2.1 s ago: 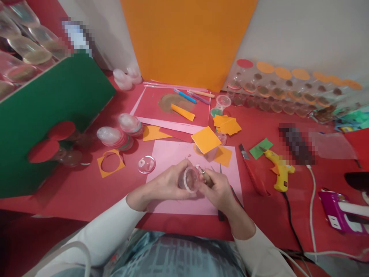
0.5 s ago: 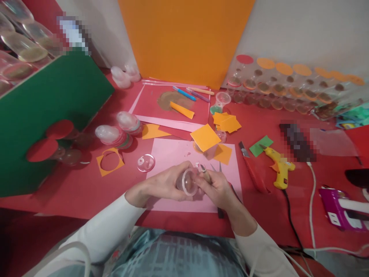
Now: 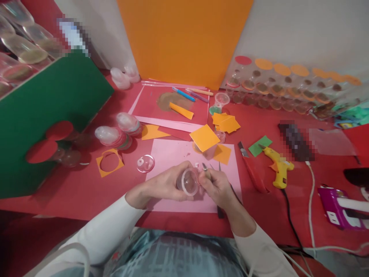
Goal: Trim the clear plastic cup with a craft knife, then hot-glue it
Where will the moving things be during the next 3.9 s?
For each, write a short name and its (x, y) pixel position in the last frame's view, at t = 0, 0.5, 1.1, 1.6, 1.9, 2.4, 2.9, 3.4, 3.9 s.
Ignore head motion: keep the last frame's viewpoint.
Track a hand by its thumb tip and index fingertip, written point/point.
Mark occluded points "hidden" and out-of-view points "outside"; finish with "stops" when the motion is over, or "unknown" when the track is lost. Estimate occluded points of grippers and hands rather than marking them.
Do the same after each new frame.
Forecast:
clear plastic cup: (189, 182) (192, 185) (187, 186) (190, 182) (190, 183) (187, 189) (189, 187) (187, 193) (187, 177)
left hand: (196, 201)/(193, 180) (195, 195)/(194, 180) (193, 208)/(192, 183) (194, 198)/(192, 180) (195, 198)/(193, 179) (191, 214)/(190, 184) (192, 206)/(192, 183) (187, 221)/(188, 190) (196, 192)/(192, 174)
right hand: (195, 178)/(208, 186) (191, 175)/(209, 184) (193, 179)/(200, 190) (191, 180)/(203, 183) (193, 176)/(206, 183) (194, 180)/(201, 189) (191, 176)/(206, 187) (191, 183)/(204, 192) (194, 177)/(196, 179)

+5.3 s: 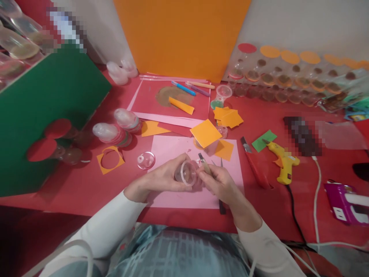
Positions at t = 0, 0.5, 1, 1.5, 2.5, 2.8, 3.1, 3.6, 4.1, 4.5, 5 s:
slim craft knife: (206, 167) (204, 168) (203, 170) (206, 165) (207, 174) (209, 176) (212, 166) (207, 167) (209, 171) (212, 167) (206, 168)
left hand: (196, 189)/(192, 174) (199, 187)/(192, 171) (198, 191)/(193, 173) (196, 190)/(191, 172) (195, 198)/(192, 175) (191, 201)/(193, 177) (197, 189)/(191, 169) (202, 183)/(197, 162) (196, 196)/(194, 173) (194, 192)/(195, 171) (197, 190)/(196, 169)
right hand: (198, 174)/(200, 181) (200, 171)/(202, 179) (200, 175)/(208, 181) (199, 170)/(204, 181) (198, 179)/(211, 188) (196, 183)/(208, 195) (201, 170)/(209, 181) (197, 165)/(208, 178) (198, 174)/(211, 185) (199, 171)/(208, 184) (195, 173)/(208, 178)

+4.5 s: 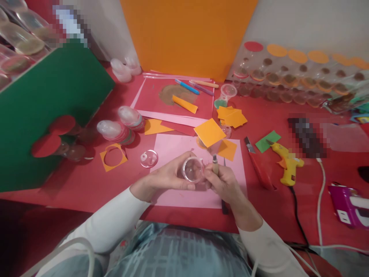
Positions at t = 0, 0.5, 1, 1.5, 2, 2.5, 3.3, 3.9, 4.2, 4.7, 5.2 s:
slim craft knife: (216, 166) (210, 167) (208, 174) (213, 167) (210, 170) (212, 168) (211, 162) (212, 163) (207, 171) (204, 175) (215, 168)
left hand: (199, 191)/(199, 170) (200, 189)/(200, 168) (199, 193)/(201, 171) (201, 184)/(196, 165) (198, 194)/(197, 171) (198, 191)/(197, 171) (201, 188)/(198, 168) (200, 184)/(195, 163) (198, 190)/(198, 171) (202, 192)/(199, 170) (204, 184)/(197, 167)
right hand: (202, 170)/(212, 183) (198, 172)/(211, 178) (203, 173)/(213, 184) (201, 167)/(212, 179) (200, 175)/(214, 184) (202, 172)/(212, 182) (201, 170)/(206, 174) (204, 165)/(207, 173) (201, 171)/(210, 182) (207, 174)/(207, 184) (207, 166)/(212, 179)

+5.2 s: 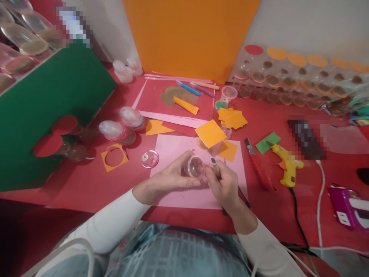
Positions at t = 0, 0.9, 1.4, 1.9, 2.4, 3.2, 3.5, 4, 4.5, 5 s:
clear plastic cup: (195, 167) (196, 168) (198, 167) (194, 170) (194, 171) (185, 155) (181, 152) stops
slim craft knife: (216, 168) (208, 169) (215, 163) (215, 161) (217, 160) (206, 165) (202, 165) (197, 167) stops
left hand: (205, 184)/(198, 167) (207, 184)/(203, 164) (211, 180)/(202, 164) (204, 189)/(201, 170) (200, 189)/(201, 171) (189, 164)/(187, 146) (185, 160)/(183, 144) (181, 155)/(183, 145) (181, 156)/(183, 146) (180, 157)/(184, 152)
right hand: (208, 167)/(213, 180) (206, 168)/(209, 179) (209, 165)/(215, 176) (203, 170)/(210, 176) (204, 170)/(211, 177) (203, 168)/(202, 166) (208, 170)/(200, 163) (205, 171)/(194, 162) (203, 173)/(192, 162) (201, 174)/(192, 164)

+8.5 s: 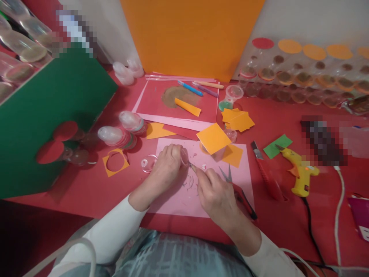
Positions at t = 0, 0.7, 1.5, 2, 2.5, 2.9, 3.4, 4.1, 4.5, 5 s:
clear plastic cup: (184, 157) (183, 158) (183, 158) (184, 158) (184, 158) (183, 158) (184, 158) (182, 157) (191, 169) (197, 175)
slim craft knife: (197, 171) (198, 173) (196, 171) (196, 170) (196, 170) (196, 171) (196, 170) (205, 167) (209, 173) (209, 168)
left hand: (183, 162)/(184, 159) (184, 163)/(185, 152) (185, 164)/(184, 159) (185, 164)/(184, 160) (184, 162)/(184, 160) (184, 163)/(183, 160) (184, 163)/(184, 159) (182, 163)/(183, 149) (192, 171)/(194, 160) (199, 178)/(203, 166)
right hand: (201, 176)/(195, 167) (203, 179)/(196, 169) (202, 178)/(195, 168) (202, 177)/(196, 168) (201, 176)/(195, 167) (201, 176)/(195, 167) (201, 177)/(195, 167) (209, 176)/(204, 168) (202, 173)/(206, 181) (203, 172)/(206, 178)

